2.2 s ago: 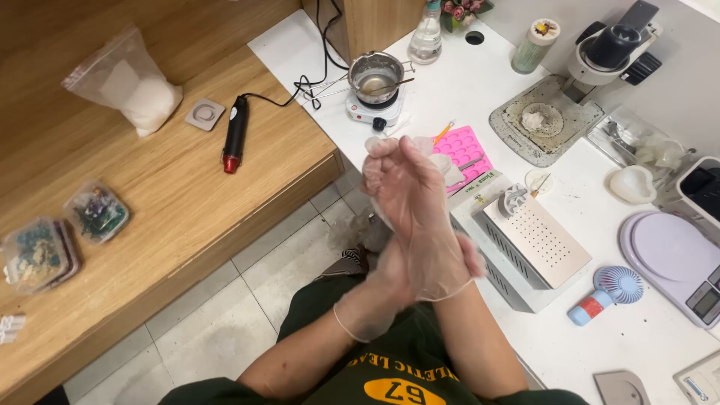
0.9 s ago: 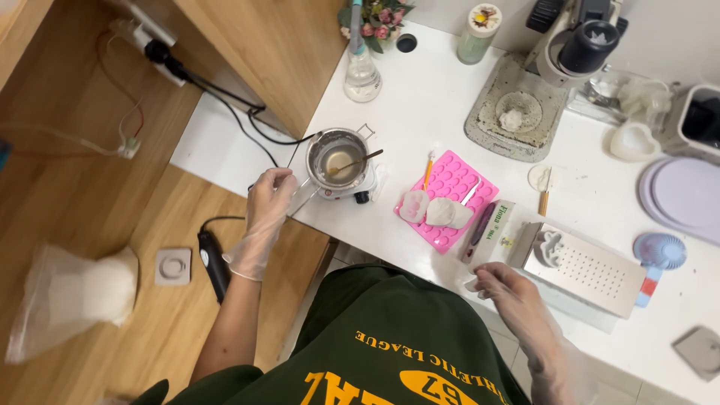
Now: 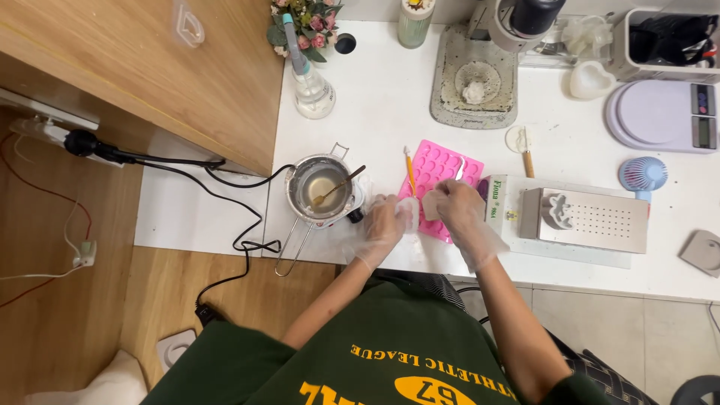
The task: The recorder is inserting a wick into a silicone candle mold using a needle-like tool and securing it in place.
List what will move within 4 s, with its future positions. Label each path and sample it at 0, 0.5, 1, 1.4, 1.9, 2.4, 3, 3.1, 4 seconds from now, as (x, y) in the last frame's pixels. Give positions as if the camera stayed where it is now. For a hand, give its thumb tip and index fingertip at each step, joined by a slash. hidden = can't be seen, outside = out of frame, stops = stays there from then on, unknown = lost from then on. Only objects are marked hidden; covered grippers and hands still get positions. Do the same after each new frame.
translucent white silicone candle mold: (406, 215) (397, 232) (410, 202) (485, 203) (567, 186) (589, 180) (601, 157) (594, 175) (564, 166)
thin white candle wick: hidden hidden hidden hidden hidden (605, 178) (619, 159) (610, 161) (582, 150)
left hand: (407, 211)/(398, 203) (392, 230)/(387, 217) (411, 194)/(415, 176) (489, 188)/(486, 165) (570, 153)/(569, 150) (606, 148)/(604, 142) (619, 144)/(629, 118) (619, 164)/(631, 134) (597, 147)/(585, 146)
right hand: (437, 191)/(439, 189) (408, 191)/(416, 193) (462, 169)/(457, 171) (509, 219)/(492, 236) (590, 189)/(593, 176) (626, 176)/(616, 184) (633, 160)/(626, 151) (610, 165)/(600, 161) (573, 167)/(569, 163)

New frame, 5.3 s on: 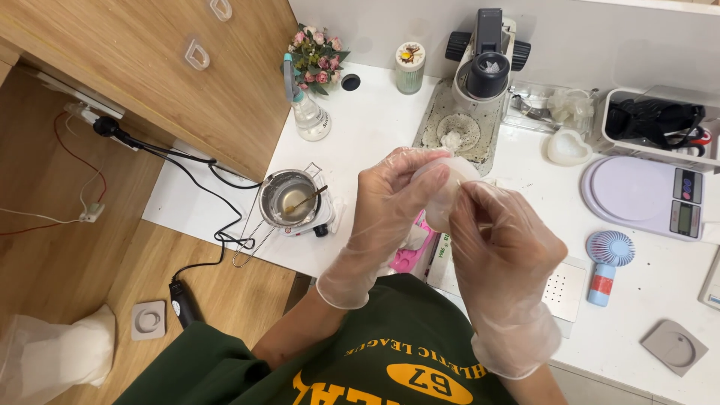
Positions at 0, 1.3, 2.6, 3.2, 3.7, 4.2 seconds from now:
translucent white silicone candle mold: (450, 191) (476, 195) (486, 201) (464, 201) (464, 209) (471, 206)
thin white candle wick: (460, 183) hidden hidden (472, 201) (468, 194) hidden
left hand: (441, 171)/(445, 153) (468, 197)/(469, 173) (501, 248)/(475, 209) (453, 206)/(449, 174) (446, 193)/(456, 177) (457, 205)/(455, 171)
right hand: (457, 190)/(467, 185) (471, 198)/(483, 190) (501, 210)/(509, 212) (482, 199)/(491, 191) (464, 191)/(485, 200) (464, 224)/(470, 198)

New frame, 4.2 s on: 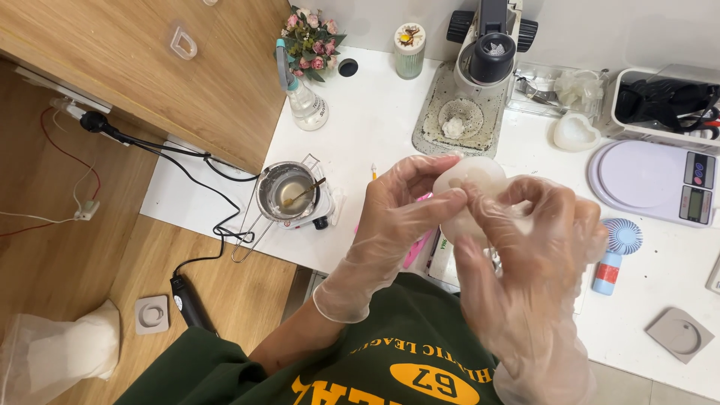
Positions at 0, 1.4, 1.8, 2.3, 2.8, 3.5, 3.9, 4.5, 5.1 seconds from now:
translucent white silicone candle mold: (472, 199) (437, 213) (431, 208) (460, 195) (484, 212) (477, 222) (478, 219) (479, 216) (485, 219)
wooden-handled needle tool: hidden (507, 196) (497, 215) (508, 214) (553, 209) (538, 217) (537, 212) (534, 203) (635, 220)
thin white candle wick: hidden (431, 228) (427, 224) (455, 215) (466, 230) hidden hidden hidden hidden
left hand: (458, 198)/(456, 160) (439, 202)/(441, 182) (431, 197)/(432, 179) (459, 185)/(468, 158) (483, 197)/(499, 176) (474, 208)/(494, 189) (478, 206)/(494, 185) (477, 204)/(488, 177) (487, 201)/(499, 179)
right hand: (465, 220)/(472, 192) (557, 145)/(550, 142) (488, 207)/(500, 210) (569, 185)/(556, 162) (558, 223)/(549, 200) (552, 228)/(537, 206) (558, 228)/(539, 207) (548, 228)/(534, 195) (551, 222)/(552, 209)

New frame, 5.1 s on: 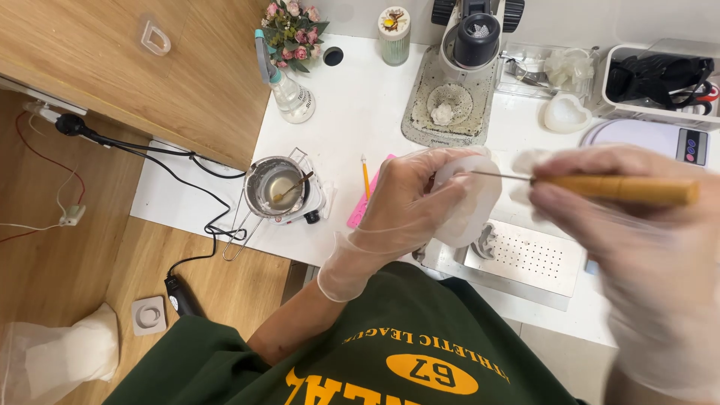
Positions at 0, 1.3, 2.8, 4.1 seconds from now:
translucent white silicone candle mold: (466, 199) (480, 209) (486, 205) (486, 206)
wooden-handled needle tool: (602, 188) (581, 150) (600, 141) (592, 175)
left hand: (466, 180)/(478, 158) (479, 195)/(508, 170) (484, 192)/(512, 165) (490, 191)/(513, 170)
right hand: (529, 198)/(531, 185) (575, 158)/(562, 166) (584, 155)/(582, 173) (560, 172)/(567, 187)

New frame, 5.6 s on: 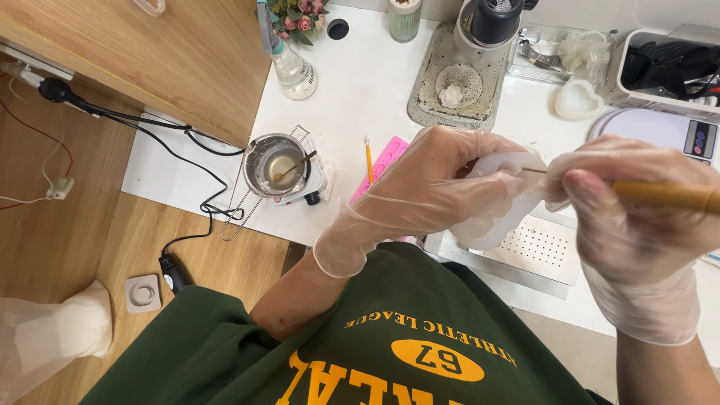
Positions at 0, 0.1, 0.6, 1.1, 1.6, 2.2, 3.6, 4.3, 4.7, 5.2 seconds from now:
translucent white silicone candle mold: (498, 200) (496, 200) (501, 196) (504, 185) (489, 180) (441, 176) (501, 138) (482, 147) (493, 141) (514, 164)
wooden-handled needle tool: (652, 192) (642, 215) (652, 190) (681, 218) (561, 244) (473, 242) (561, 178) (607, 176) (538, 198) (539, 209)
left hand: (512, 181)/(533, 165) (509, 181)/(530, 168) (507, 174)/(529, 156) (507, 168)/(522, 136) (490, 168)/(502, 116) (444, 162)/(442, 136) (516, 117)/(521, 111) (470, 127)/(486, 106) (496, 127)/(489, 104) (510, 145)/(518, 121)
right hand: (577, 160)/(581, 152) (563, 170)/(562, 173) (588, 171)/(597, 175) (624, 171)/(614, 159) (531, 179)/(555, 185) (454, 219)/(471, 206) (520, 166)/(520, 151) (557, 139)/(557, 136) (511, 152)/(527, 141) (526, 163)/(542, 147)

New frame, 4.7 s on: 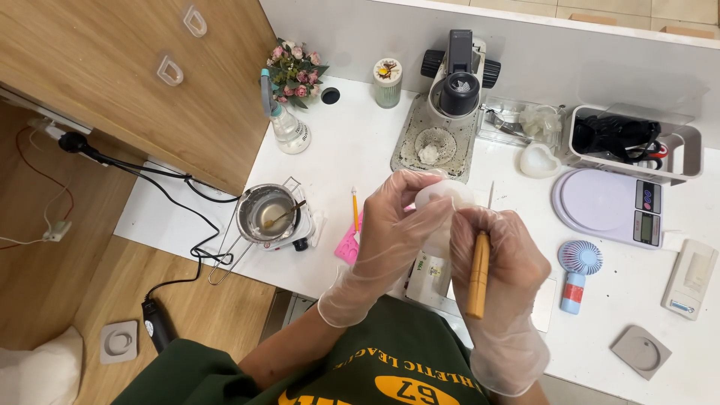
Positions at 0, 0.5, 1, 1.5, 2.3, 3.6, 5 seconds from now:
translucent white silicone candle mold: (443, 214) (460, 234) (446, 243) (453, 246) (454, 256) (482, 270) (479, 292)
wooden-handled needle tool: (480, 263) (482, 273) (468, 281) (473, 279) (495, 265) (528, 263) (579, 357)
left hand: (445, 203)/(440, 183) (456, 218)/(463, 198) (443, 222)/(451, 206) (447, 226)/(456, 210) (453, 237)/(459, 214) (473, 238)/(463, 232) (465, 257)/(454, 255)
right hand: (457, 224)/(468, 216) (470, 234)/(479, 222) (458, 239)/(467, 232) (464, 238)/(468, 229) (462, 231)/(514, 213) (477, 251)/(494, 225) (526, 295)/(541, 304)

